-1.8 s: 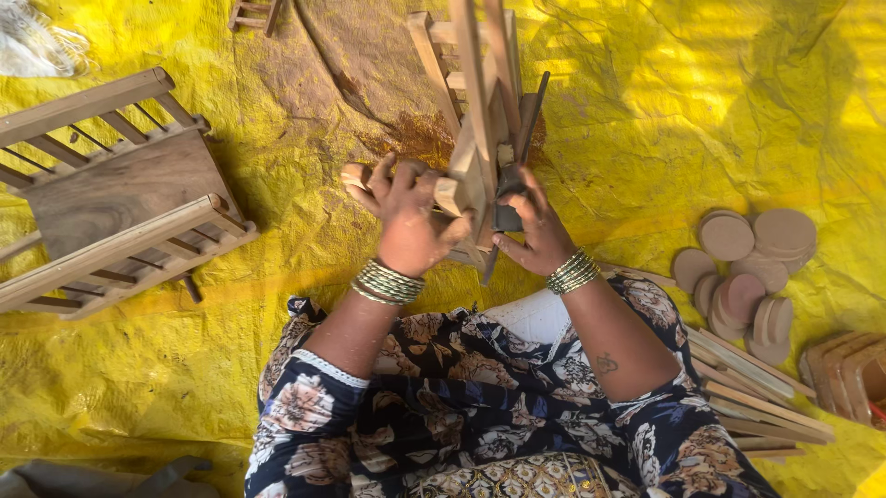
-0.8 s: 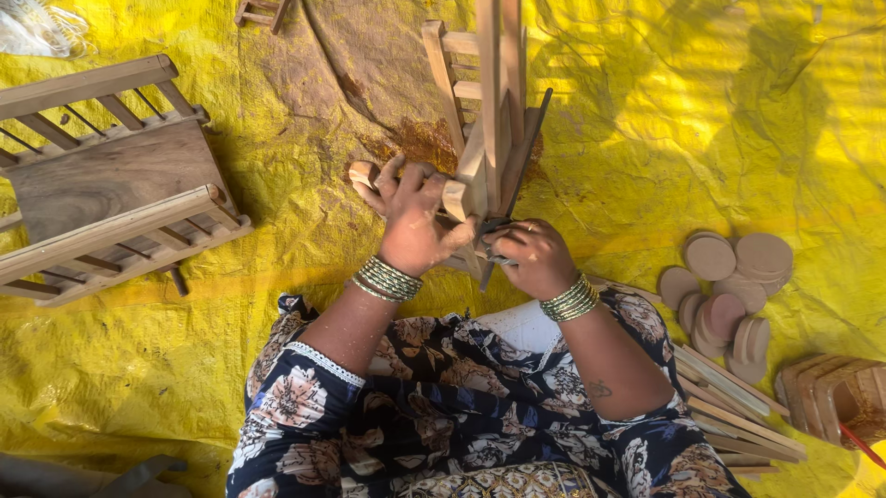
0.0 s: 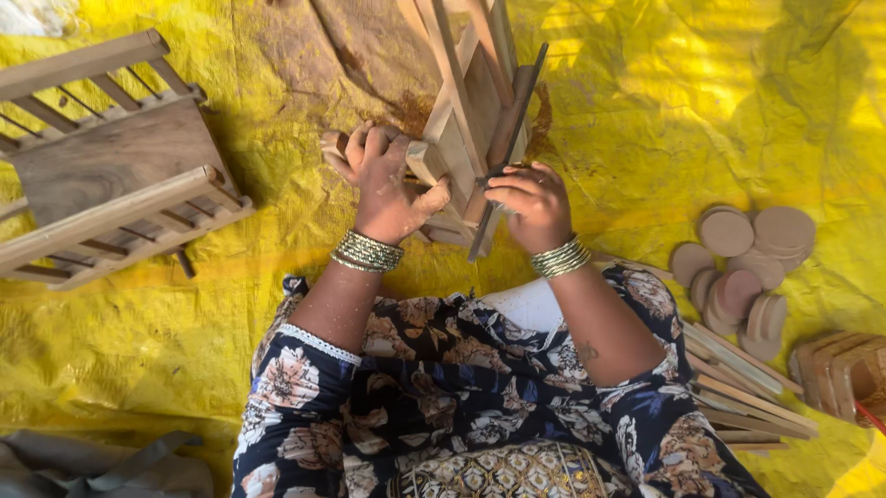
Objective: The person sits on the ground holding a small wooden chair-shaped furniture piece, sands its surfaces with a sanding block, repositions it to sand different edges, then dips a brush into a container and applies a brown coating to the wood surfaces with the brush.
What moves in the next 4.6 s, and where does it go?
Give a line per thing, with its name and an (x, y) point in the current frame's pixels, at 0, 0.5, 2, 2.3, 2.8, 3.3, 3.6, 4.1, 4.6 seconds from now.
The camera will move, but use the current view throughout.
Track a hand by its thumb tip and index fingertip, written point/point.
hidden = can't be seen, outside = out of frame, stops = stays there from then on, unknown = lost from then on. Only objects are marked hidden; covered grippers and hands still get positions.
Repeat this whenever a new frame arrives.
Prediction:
wooden toy cart with slatted rails and long shafts: (460, 118) (465, 121) (479, 145) (484, 147) (483, 142) (482, 140) (482, 141) (502, 162) (492, 154)
dark grey sandpaper piece: (497, 185) (505, 187) (523, 161) (518, 195) (517, 194) (512, 199) (559, 129) (554, 137) (551, 143)
left hand: (451, 189)/(416, 148) (461, 193)/(427, 152) (475, 228)/(448, 190) (477, 232)/(448, 193) (471, 225)/(448, 184) (476, 227)/(448, 185) (471, 228)/(440, 189) (462, 250)/(445, 219) (450, 234)/(431, 206)
right hand: (512, 200)/(487, 200) (514, 188)/(494, 189) (531, 166)/(521, 165) (525, 191)/(513, 188) (526, 190)/(513, 185) (528, 196)/(512, 192) (549, 139)/(541, 127) (557, 130)/(545, 119) (559, 146)/(547, 128)

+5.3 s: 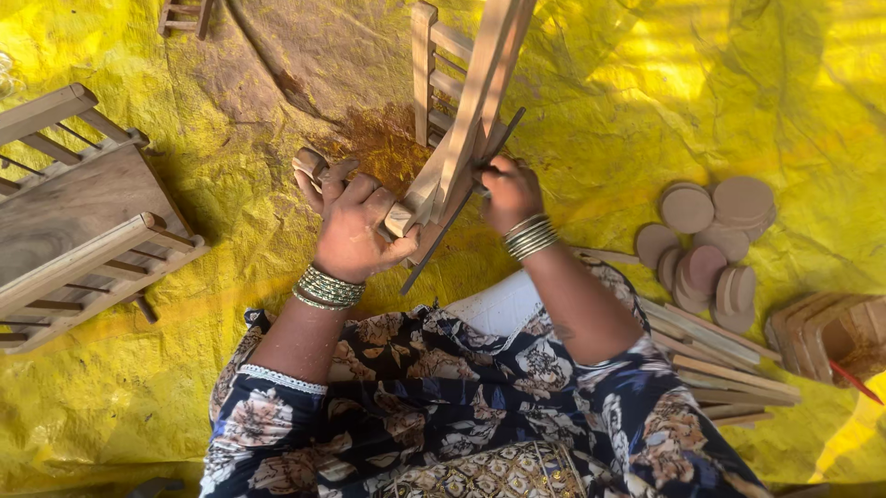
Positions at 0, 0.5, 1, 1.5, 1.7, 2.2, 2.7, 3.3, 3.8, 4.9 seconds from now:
dark grey sandpaper piece: (483, 181) (498, 157) (488, 157) (486, 177) (482, 196) (450, 221) (454, 216) (457, 240) (460, 238) (461, 221)
right hand: (492, 190)/(478, 171) (493, 162)/(493, 142) (491, 162)/(484, 137) (482, 178)/(479, 160) (466, 196)/(456, 184) (455, 233)/(439, 204) (464, 225)/(463, 205) (453, 240)/(451, 225) (455, 240)/(451, 225) (464, 222)/(454, 209)

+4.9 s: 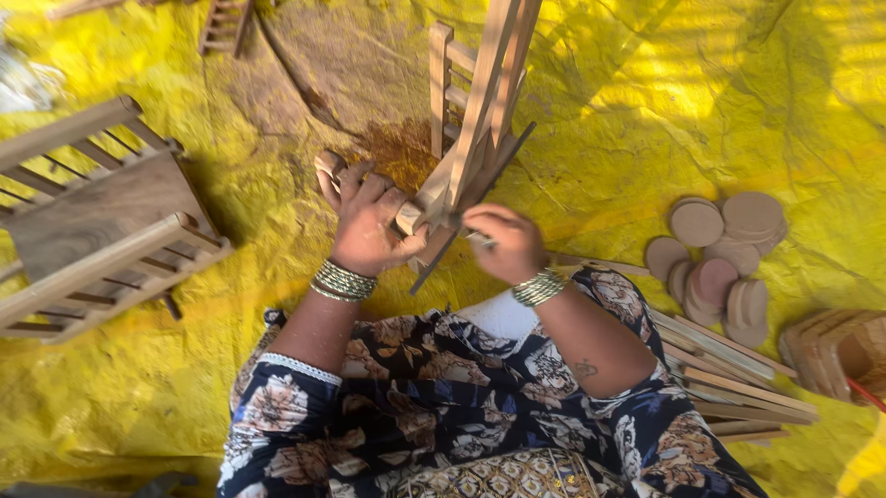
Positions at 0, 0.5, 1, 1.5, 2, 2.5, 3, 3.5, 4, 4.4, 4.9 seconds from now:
wooden toy cart with slatted rails and long shafts: (451, 163) (444, 160) (442, 169) (445, 168) (441, 177) (444, 171) (453, 170) (451, 169) (457, 168) (471, 152) (463, 156)
dark grey sandpaper piece: (473, 232) (466, 195) (461, 183) (530, 121) (515, 135) (527, 134) (570, 127) (487, 186) (496, 209) (441, 259) (452, 182)
left hand: (429, 230)/(408, 204) (420, 232)/(398, 208) (411, 231)/(390, 203) (419, 234)/(398, 209) (415, 241)/(392, 219) (418, 237)/(396, 211) (428, 235)/(408, 209) (426, 230)/(409, 203) (438, 227)/(418, 196) (458, 213)/(440, 173) (453, 220)/(416, 153)
right hand: (477, 234)/(466, 221) (471, 209)/(454, 187) (464, 198)/(453, 184) (528, 139)/(528, 123) (529, 149)/(519, 124) (531, 155)/(522, 122) (558, 150)/(569, 108) (477, 210)/(488, 176) (479, 224)/(509, 175) (462, 253)/(453, 224) (467, 207)/(428, 175)

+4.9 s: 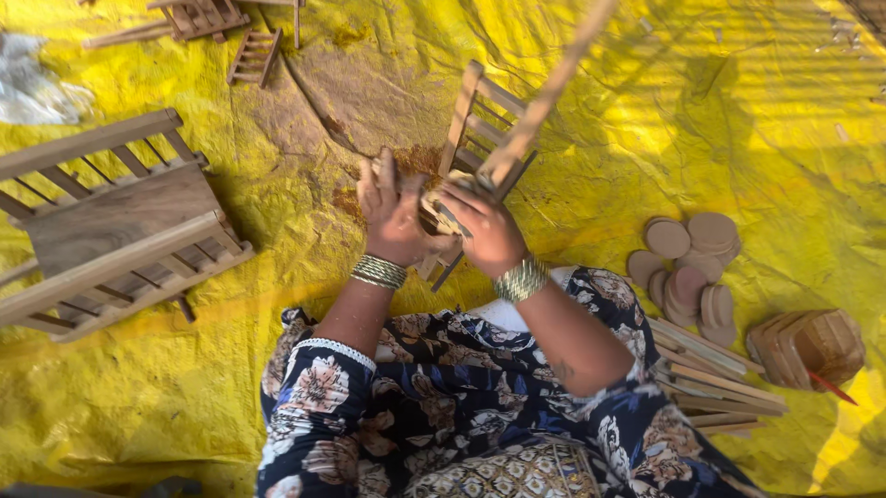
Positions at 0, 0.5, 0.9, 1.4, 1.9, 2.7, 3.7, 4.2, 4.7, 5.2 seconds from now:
wooden toy cart with slatted rails and long shafts: (464, 180) (454, 185) (449, 187) (451, 190) (452, 191) (471, 211) (435, 217) (371, 205) (357, 209) (357, 211)
dark grey sandpaper piece: (457, 201) (522, 183) (475, 239) (485, 223) (546, 104) (595, 151) (573, 216) stops
left hand: (453, 238)/(422, 176) (436, 232)/(402, 182) (439, 239)/(400, 188) (444, 241)/(403, 190) (442, 247)/(401, 198) (436, 267)/(410, 205) (422, 260)/(393, 229) (403, 262)/(390, 238) (393, 271)/(381, 245) (372, 275)/(356, 246)
right hand: (469, 224)/(437, 192) (530, 202)/(518, 179) (497, 240)/(475, 220) (499, 224)/(487, 215) (508, 139)/(504, 123) (576, 176)/(590, 154) (534, 237)/(551, 189) (462, 213)/(460, 218) (492, 230)/(501, 210) (782, 363)/(759, 365)

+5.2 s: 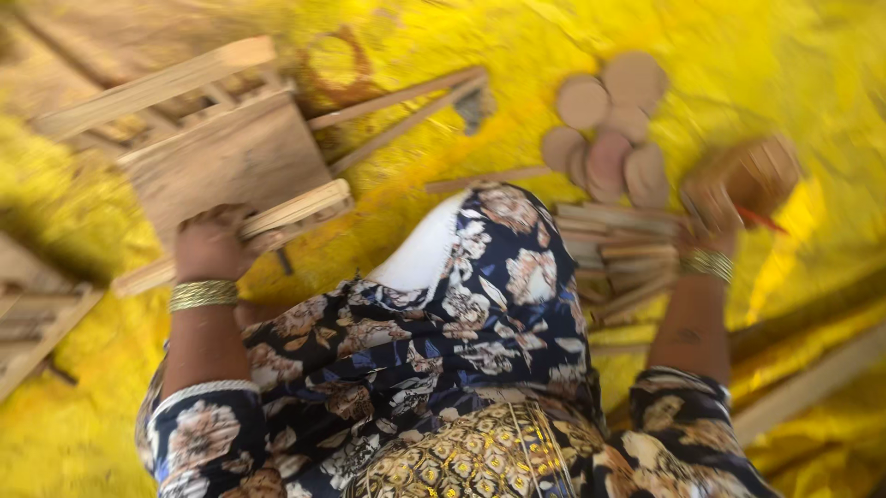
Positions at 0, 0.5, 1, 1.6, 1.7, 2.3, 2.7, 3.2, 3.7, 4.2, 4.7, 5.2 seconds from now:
wooden toy cart with slatted rails and long shafts: (228, 173) (226, 174) (231, 172) (232, 174) (230, 174) (233, 172) (231, 181) (238, 172) (179, 132) (289, 145) (283, 189) (264, 186)
brown-stained plastic container: (743, 180) (743, 184) (759, 181) (759, 146) (728, 132) (524, 128) (515, 128) stops
red-handled paintbrush: (759, 220) (759, 222) (796, 215) (794, 183) (770, 170) (564, 139) (547, 136) (546, 129) stops
left hand: (279, 238)/(250, 212) (280, 240)/(249, 214) (294, 230)/(265, 210) (291, 234)/(262, 211) (290, 235)/(261, 210) (327, 233)/(282, 204) (344, 234)/(299, 210) (341, 206)/(304, 208) (164, 191)/(154, 191) (204, 196)/(204, 189) (123, 220)/(151, 205) (108, 215)/(150, 199)
right hand: (728, 190)/(708, 195) (759, 199)/(724, 195) (793, 206)/(772, 194) (806, 177)/(785, 163) (773, 172)/(762, 151) (581, 152)/(580, 130) (570, 154)/(574, 124) (579, 127)/(605, 102) (410, 197)/(400, 141) (380, 128)/(384, 112) (348, 174)/(337, 148) (332, 136)/(334, 110)

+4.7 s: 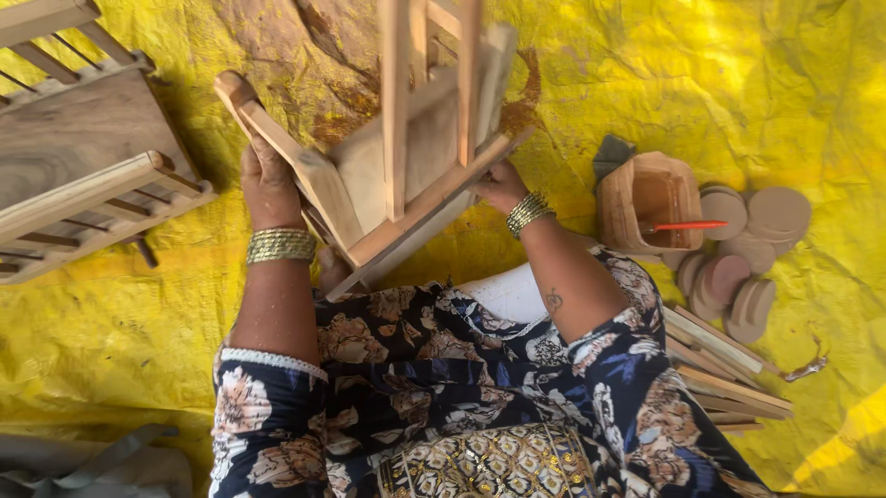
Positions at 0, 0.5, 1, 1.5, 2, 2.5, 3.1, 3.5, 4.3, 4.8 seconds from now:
wooden toy cart with slatted rails and long shafts: (401, 166) (390, 157) (411, 153) (423, 150) (430, 149) (424, 146) (423, 137) (423, 141) stops
red-handled paintbrush: (684, 225) (684, 225) (684, 225) (684, 225) (684, 225) (684, 225) (684, 225) (684, 225) (684, 225) (664, 217)
left hand: (257, 134)/(280, 128) (247, 124)/(282, 123) (289, 114)/(297, 93) (319, 119)/(325, 107) (344, 123)/(345, 129) (389, 174)/(343, 168) (386, 149)/(350, 160) (385, 158)/(323, 145) (416, 198)/(393, 147) (352, 181)/(318, 146)
right hand: (455, 175)/(454, 146) (464, 137)/(473, 112) (502, 145)/(508, 147) (510, 153)/(523, 172) (500, 148)/(518, 163) (474, 165)/(518, 108) (471, 156)/(511, 105) (470, 165)/(511, 115) (549, 165)/(583, 129) (670, 203)/(675, 203)

